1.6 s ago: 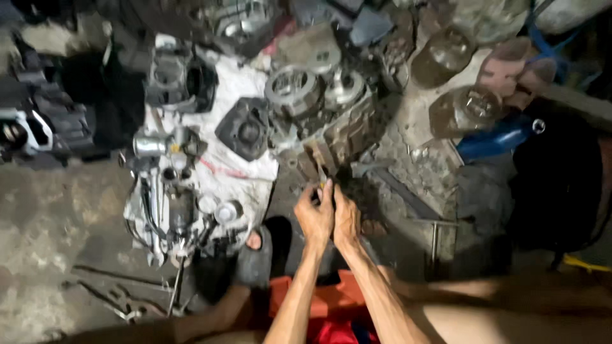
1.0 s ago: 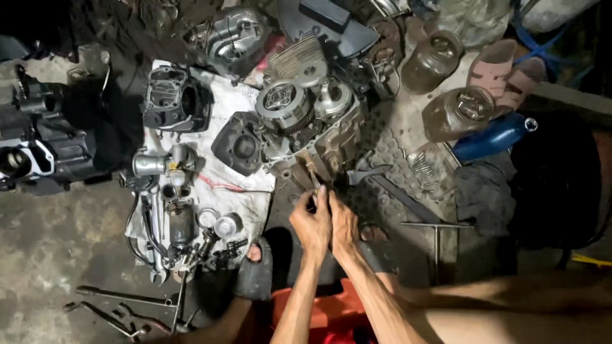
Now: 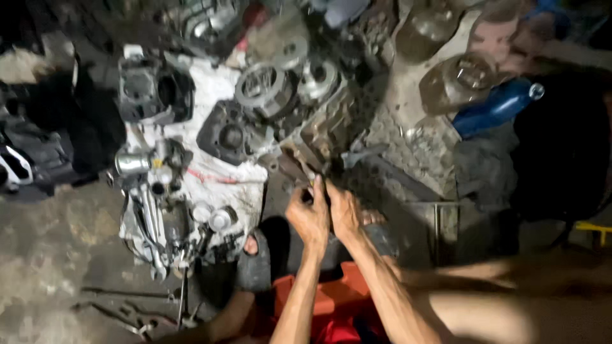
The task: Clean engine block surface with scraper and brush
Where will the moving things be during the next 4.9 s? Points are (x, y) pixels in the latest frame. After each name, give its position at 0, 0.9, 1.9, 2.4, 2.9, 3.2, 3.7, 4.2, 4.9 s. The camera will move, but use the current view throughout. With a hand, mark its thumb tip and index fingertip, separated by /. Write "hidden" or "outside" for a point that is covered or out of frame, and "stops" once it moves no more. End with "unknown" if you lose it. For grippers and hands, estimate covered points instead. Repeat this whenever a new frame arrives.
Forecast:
yellow utility knife: (317, 178) (313, 175) (329, 187) (328, 189) (329, 171) (337, 168) stops
left hand: (318, 179)/(313, 186) (318, 179)/(314, 186) (315, 180)/(324, 189) (308, 182)/(324, 202) (313, 169)/(333, 176) (317, 162)/(339, 168) (314, 159)/(338, 176) (315, 161)/(331, 181) (314, 162)/(332, 179)
right hand: (326, 190)/(316, 183) (325, 193)/(324, 181) (328, 192)/(326, 184) (325, 189)/(322, 178) (327, 174)/(331, 170) (322, 170)/(335, 174) stops

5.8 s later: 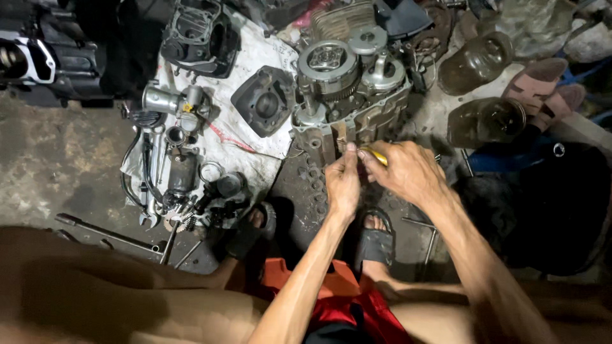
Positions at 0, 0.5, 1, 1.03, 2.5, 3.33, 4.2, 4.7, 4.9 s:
yellow utility knife: (376, 156) (380, 156) (375, 163) (376, 163) (367, 183) (365, 161) (370, 172) (357, 171) (359, 173)
left hand: (350, 146)/(364, 163) (355, 146)/(370, 163) (353, 156)/(366, 172) (353, 154)/(367, 170) (315, 163)/(306, 173) (320, 94)/(305, 77) (338, 138)/(316, 126) (342, 154)/(344, 153) (343, 159)/(347, 154)
right hand: (364, 156)/(371, 159) (364, 154)/(373, 160) (366, 166)/(376, 176) (365, 165)/(375, 174) (372, 190)/(361, 177) (366, 167)/(358, 150) (375, 177)/(365, 166) (364, 177)/(356, 172) (365, 181)/(356, 171)

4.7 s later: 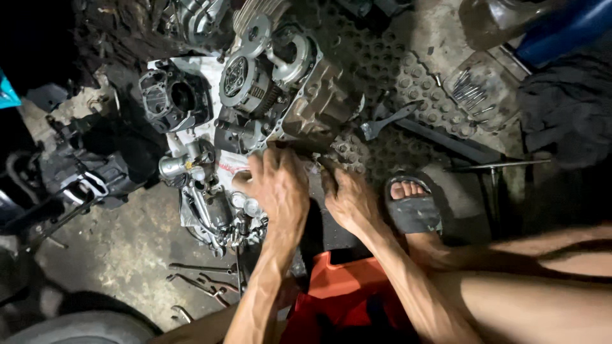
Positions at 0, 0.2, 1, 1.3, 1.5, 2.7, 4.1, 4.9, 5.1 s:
yellow utility knife: (320, 167) (322, 169) (302, 175) (289, 171) (286, 167) (282, 166) (314, 180) (324, 176) (326, 185)
left hand: (287, 164)/(289, 162) (290, 168)/(292, 162) (284, 185)/(280, 181) (269, 169)/(252, 162) (266, 167)/(257, 158) (267, 168)/(262, 163) (274, 168)/(270, 161) stops
right hand: (326, 173)/(323, 166) (327, 176)/(321, 166) (302, 180)/(297, 165) (288, 177)/(282, 157) (285, 173)/(286, 161) (275, 169)/(288, 162) (309, 177)/(307, 171) (324, 183)/(325, 174) (325, 191)/(325, 184)

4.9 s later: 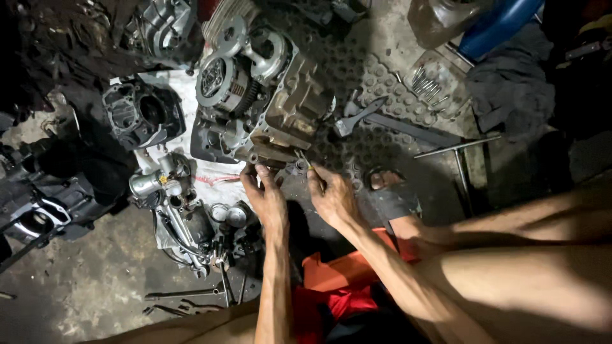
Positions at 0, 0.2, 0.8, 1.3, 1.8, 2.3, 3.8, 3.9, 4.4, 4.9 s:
yellow utility knife: (310, 167) (311, 179) (306, 175) (306, 174) (314, 176) (306, 175) (304, 151) (304, 154) (302, 153) (310, 156)
left hand: (260, 165)/(255, 161) (258, 166)/(253, 161) (259, 166)/(252, 162) (260, 163)/(254, 158) (255, 164)/(246, 162) (251, 168)/(244, 164) (296, 150)/(313, 156) (299, 151)/(316, 160) (296, 152)/(313, 158) (296, 148)/(318, 159)
right hand: (311, 173)/(310, 166) (311, 184)/(310, 178) (303, 169)/(300, 166) (301, 171)/(297, 168) (311, 165)/(311, 168) (302, 165)/(298, 158) (298, 154)/(299, 157) (302, 160)/(303, 164) (298, 156)/(298, 160) (299, 153)/(299, 157)

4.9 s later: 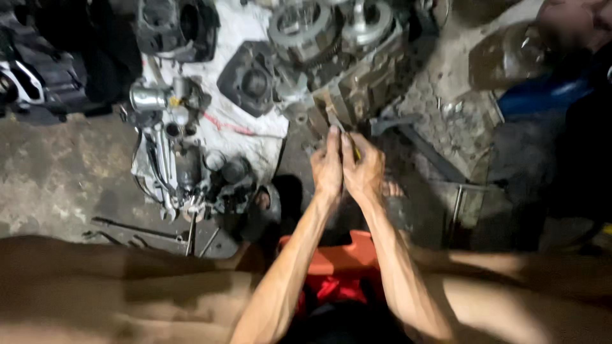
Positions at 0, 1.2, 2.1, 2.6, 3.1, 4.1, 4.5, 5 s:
yellow utility knife: (349, 143) (345, 145) (348, 143) (344, 144) (344, 141) (343, 141) (345, 140) (347, 156)
left hand: (337, 131)/(349, 150) (334, 134)/(344, 159) (338, 134)/(349, 159) (339, 128)/(343, 152) (340, 133)/(338, 153) (338, 132)/(340, 155) (338, 132)/(342, 152) (342, 140)/(340, 141)
right hand: (345, 137)/(341, 140) (340, 137)/(340, 145) (344, 137)/(343, 143) (340, 143)/(343, 145) (339, 141)/(340, 142) (341, 139)/(342, 142) (343, 130)/(341, 145) (345, 160)/(341, 146)

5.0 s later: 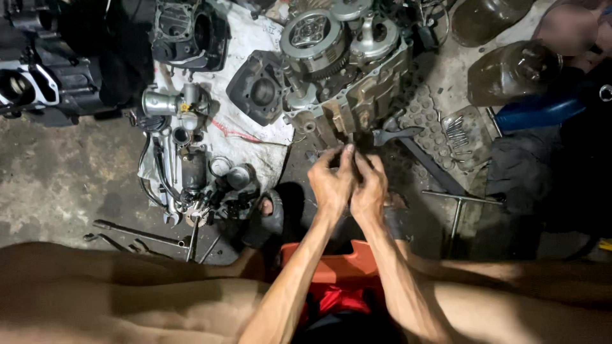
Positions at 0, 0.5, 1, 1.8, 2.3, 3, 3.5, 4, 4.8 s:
yellow utility knife: (354, 162) (345, 165) (348, 159) (350, 156) (352, 158) (352, 156) (348, 149) stops
left hand: (349, 147)/(347, 148) (339, 155)/(341, 157) (340, 145)/(342, 149) (341, 140)/(341, 146) (342, 144)/(343, 149) (342, 140)/(343, 147) (338, 133)/(339, 140) (334, 136)/(340, 147) (343, 140)/(358, 155)
right hand: (351, 166)/(348, 153) (351, 176)/(342, 181) (347, 164)/(342, 164) (351, 161)/(347, 162) (350, 160)/(346, 162) (350, 157)/(349, 155) (348, 155)/(345, 154) (344, 166)/(347, 144) (349, 151)/(342, 136)

